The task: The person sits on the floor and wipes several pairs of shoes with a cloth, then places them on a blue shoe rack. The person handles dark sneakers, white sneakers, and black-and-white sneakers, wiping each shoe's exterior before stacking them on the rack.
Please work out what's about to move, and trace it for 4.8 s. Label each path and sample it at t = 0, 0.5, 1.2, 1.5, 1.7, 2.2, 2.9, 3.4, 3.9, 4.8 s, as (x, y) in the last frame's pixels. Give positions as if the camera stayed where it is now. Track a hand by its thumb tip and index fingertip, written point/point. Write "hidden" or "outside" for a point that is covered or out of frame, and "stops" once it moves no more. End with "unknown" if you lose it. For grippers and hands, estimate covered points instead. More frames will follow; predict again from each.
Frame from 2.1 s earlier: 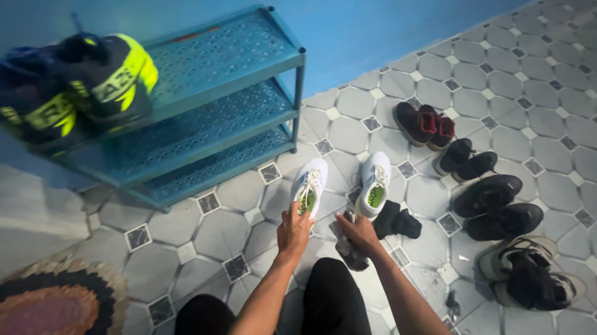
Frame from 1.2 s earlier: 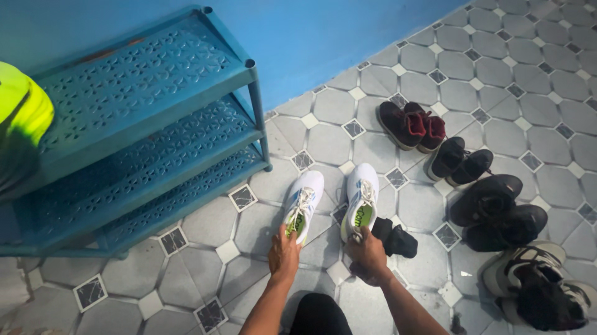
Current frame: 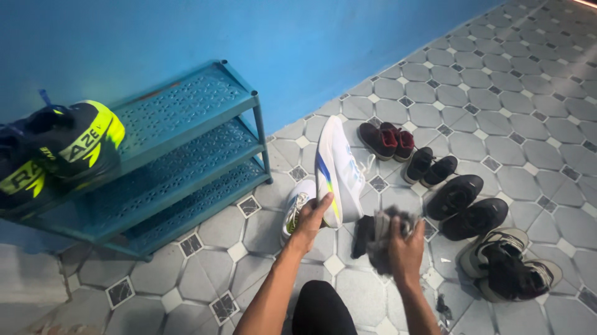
white sneaker with green insole: (338, 172) (358, 185) (352, 198) (347, 195) (346, 201) (337, 201) (340, 195) (307, 160) (298, 164) (288, 173)
gray patterned cloth: (387, 238) (349, 193) (356, 163) (349, 185) (384, 133) (364, 146) (366, 140) (311, 218) (318, 226) (279, 216)
left hand: (330, 197)/(334, 197) (344, 219)/(334, 214) (336, 221)/(328, 219) (327, 222)/(324, 219) (326, 225)/(324, 220) (316, 225)/(316, 219) (318, 229)/(319, 218) (300, 206)/(312, 206) (301, 202)/(317, 201) (281, 226)/(296, 219)
right hand: (392, 218)/(401, 214) (357, 194)/(357, 177) (360, 175)/(361, 157) (354, 193)/(345, 171) (381, 134)/(392, 123) (355, 146)/(362, 137) (364, 145)/(371, 125) (311, 225)/(315, 208) (319, 230)/(322, 214) (289, 214)/(275, 200)

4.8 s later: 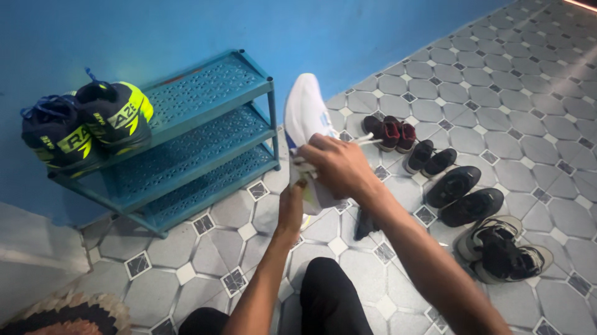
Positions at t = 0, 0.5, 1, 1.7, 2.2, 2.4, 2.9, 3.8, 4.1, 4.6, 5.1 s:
white sneaker with green insole: (310, 138) (323, 158) (320, 159) (318, 172) (331, 162) (330, 159) (325, 159) (320, 156) (315, 165) (314, 169) (302, 149)
gray patterned cloth: (304, 167) (317, 118) (332, 131) (359, 136) (378, 142) (375, 144) (369, 150) (306, 175) (347, 136) (348, 149) (295, 208)
left hand: (301, 184)/(313, 182) (295, 184)/(313, 185) (285, 186)/(308, 187) (281, 189)/(310, 198) (314, 220)/(297, 173) (313, 205)/(304, 182) (307, 182)/(295, 170) (296, 185)/(278, 177) (297, 189)/(281, 182) (293, 192)/(278, 185) (285, 181)/(276, 182)
right hand: (312, 167)/(301, 154) (321, 121)/(309, 109) (328, 141)/(316, 125) (341, 133)/(347, 129) (362, 129)/(366, 132) (363, 125)/(365, 133) (360, 124)/(369, 119) (309, 184)/(310, 166) (337, 127)/(345, 120) (343, 143)/(349, 136) (297, 215)/(297, 192)

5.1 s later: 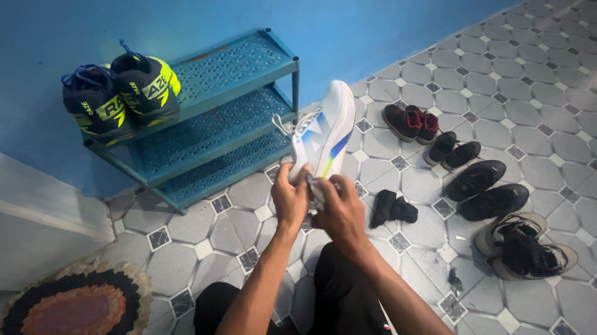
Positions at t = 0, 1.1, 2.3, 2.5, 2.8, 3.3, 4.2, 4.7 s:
white sneaker with green insole: (325, 135) (339, 125) (352, 173) (349, 177) (345, 190) (347, 195) stops
gray patterned cloth: (317, 194) (357, 195) (368, 221) (369, 221) (371, 230) (366, 216) (355, 225) (355, 225)
black sock: (382, 207) (382, 207) (382, 207) (382, 207) (382, 207) (382, 207) (371, 211) (361, 166)
left hand: (308, 166)/(298, 166) (323, 156)/(329, 150) (359, 183)/(355, 176) (357, 187)/(354, 180) (352, 194)/(352, 188) (359, 205)/(355, 197) (370, 188)/(368, 179) (369, 154)/(366, 152)
right hand: (319, 201)/(320, 178) (371, 182)/(383, 171) (370, 196)/(374, 192) (376, 204)/(383, 199) (376, 217)/(381, 211) (369, 206)/(372, 200) (382, 197)/(381, 195) (375, 161)/(375, 149)

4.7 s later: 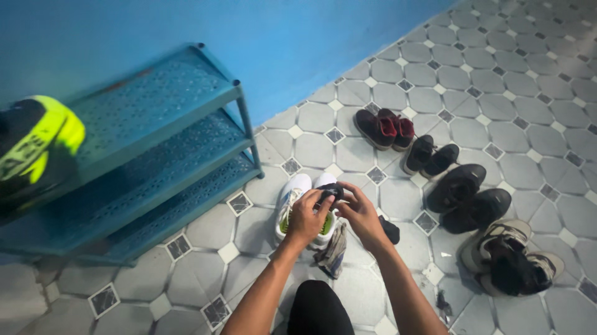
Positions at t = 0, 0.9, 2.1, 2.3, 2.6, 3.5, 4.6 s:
black sock: (329, 195) (316, 211) (326, 194) (332, 190) (333, 185) (329, 196) (290, 224)
left hand: (330, 198)/(327, 193) (299, 210)/(305, 210) (283, 202)/(285, 202) (284, 209)/(283, 206) (287, 213)/(284, 214) (302, 206)/(283, 183) (293, 213)/(288, 202)
right hand: (339, 203)/(338, 186) (321, 221)/(315, 209) (353, 199)/(352, 201) (371, 186)/(366, 189) (373, 188)/(368, 180) (335, 196)/(331, 184) (305, 221)/(304, 189)

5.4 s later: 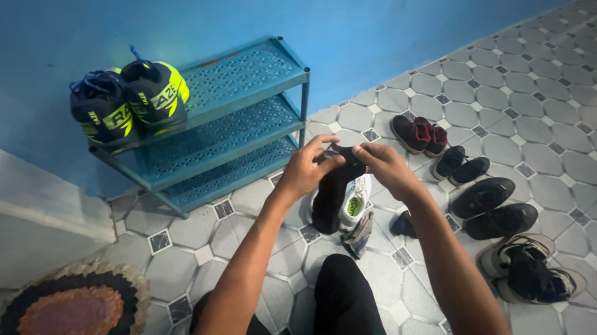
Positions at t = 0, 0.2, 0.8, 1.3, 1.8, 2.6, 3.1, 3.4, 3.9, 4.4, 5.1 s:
black sock: (333, 188) (339, 178) (339, 179) (327, 184) (334, 187) (327, 191) (332, 183) (329, 182) (334, 171) (334, 172) (337, 190)
left hand: (341, 158)/(335, 136) (340, 165)/(334, 133) (322, 149)/(332, 140) (332, 158)/(334, 145) (329, 166)/(325, 156) (327, 175)/(331, 162) (332, 172)/(329, 161) (331, 175)/(330, 161) (331, 173)/(330, 160) (332, 177)/(330, 163) (328, 193)/(324, 186)
right hand: (356, 149)/(350, 156) (356, 153)/(351, 149) (353, 153)/(343, 146) (352, 166)/(344, 145) (345, 169)/(336, 161) (339, 177)/(335, 164) (349, 180)/(342, 156) (341, 175)/(337, 163) (356, 177)/(347, 158) (344, 175)/(341, 164) (339, 194)/(342, 182)

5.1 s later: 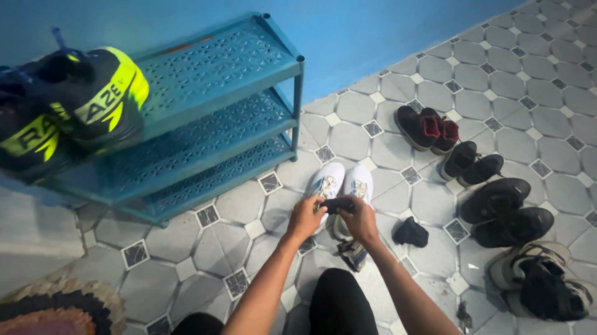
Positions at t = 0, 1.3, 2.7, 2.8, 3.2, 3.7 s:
black sock: (337, 205) (323, 207) (326, 202) stops
left hand: (326, 209)/(322, 200) (317, 203)/(319, 192) (329, 212)/(331, 205) (334, 211)/(336, 205) (377, 215)/(378, 199) (385, 216)/(389, 208)
right hand: (339, 210)/(343, 197) (330, 212)/(329, 202) (347, 220)/(347, 214) (363, 218)/(364, 212) (407, 230)/(413, 222) (402, 226)/(404, 224)

